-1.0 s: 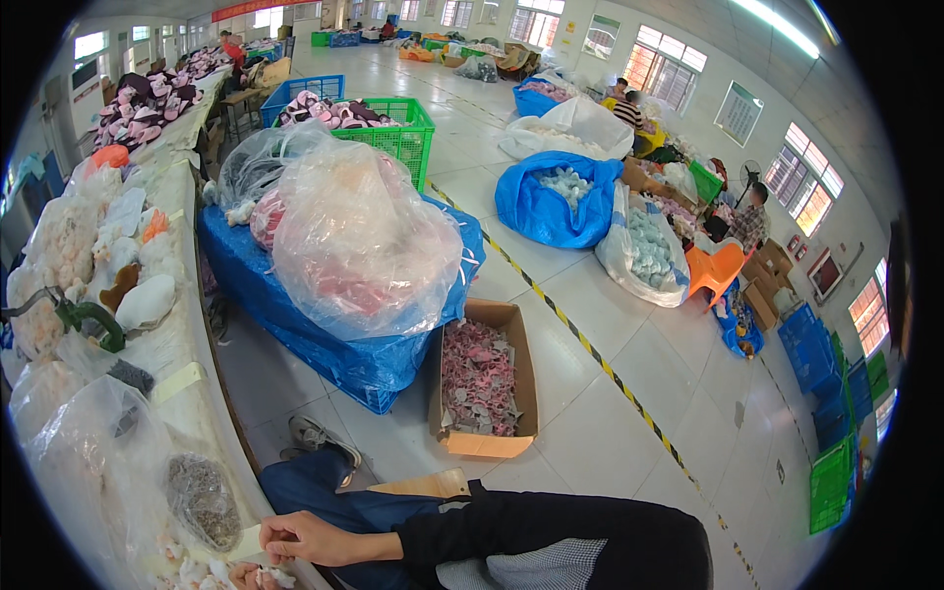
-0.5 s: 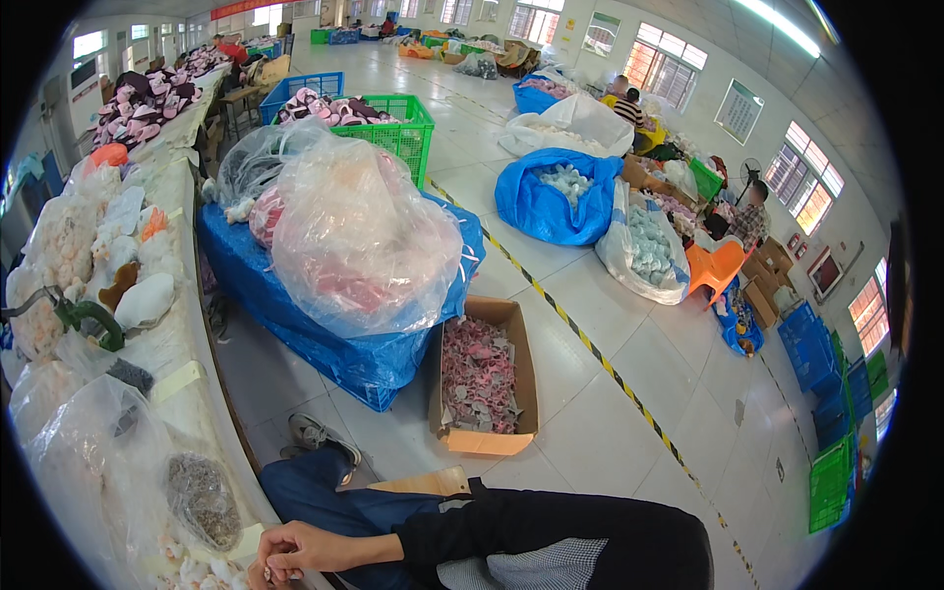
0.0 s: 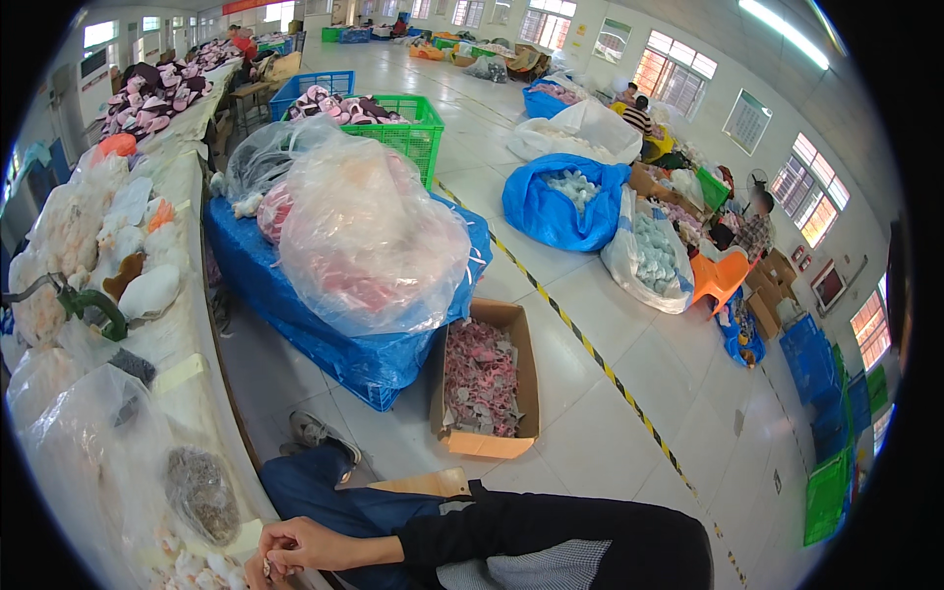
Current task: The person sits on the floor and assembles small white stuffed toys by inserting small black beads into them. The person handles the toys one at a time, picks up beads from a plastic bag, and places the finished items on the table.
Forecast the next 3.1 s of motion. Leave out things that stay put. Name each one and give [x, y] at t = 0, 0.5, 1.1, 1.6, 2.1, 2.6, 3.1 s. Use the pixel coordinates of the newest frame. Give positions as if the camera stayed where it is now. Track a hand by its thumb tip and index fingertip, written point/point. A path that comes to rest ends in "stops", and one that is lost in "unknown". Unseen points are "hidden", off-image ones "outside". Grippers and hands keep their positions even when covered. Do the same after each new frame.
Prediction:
small white stuffed toy: [274, 560] [277, 563] [276, 563] [281, 563] [286, 556] [223, 569] hidden
left hand: [275, 564]/[263, 553] [276, 563]/[269, 551] [276, 560]/[276, 555] [284, 562]/[277, 546] [283, 554]/[281, 544] [249, 577]/[225, 564] [298, 555]/[271, 547]
right hand: [271, 557]/[273, 560] [273, 557]/[271, 551] [278, 557]/[279, 552] [284, 559]/[285, 550] [283, 551]/[283, 541] [204, 552]/[205, 541] [129, 510]/[131, 495]

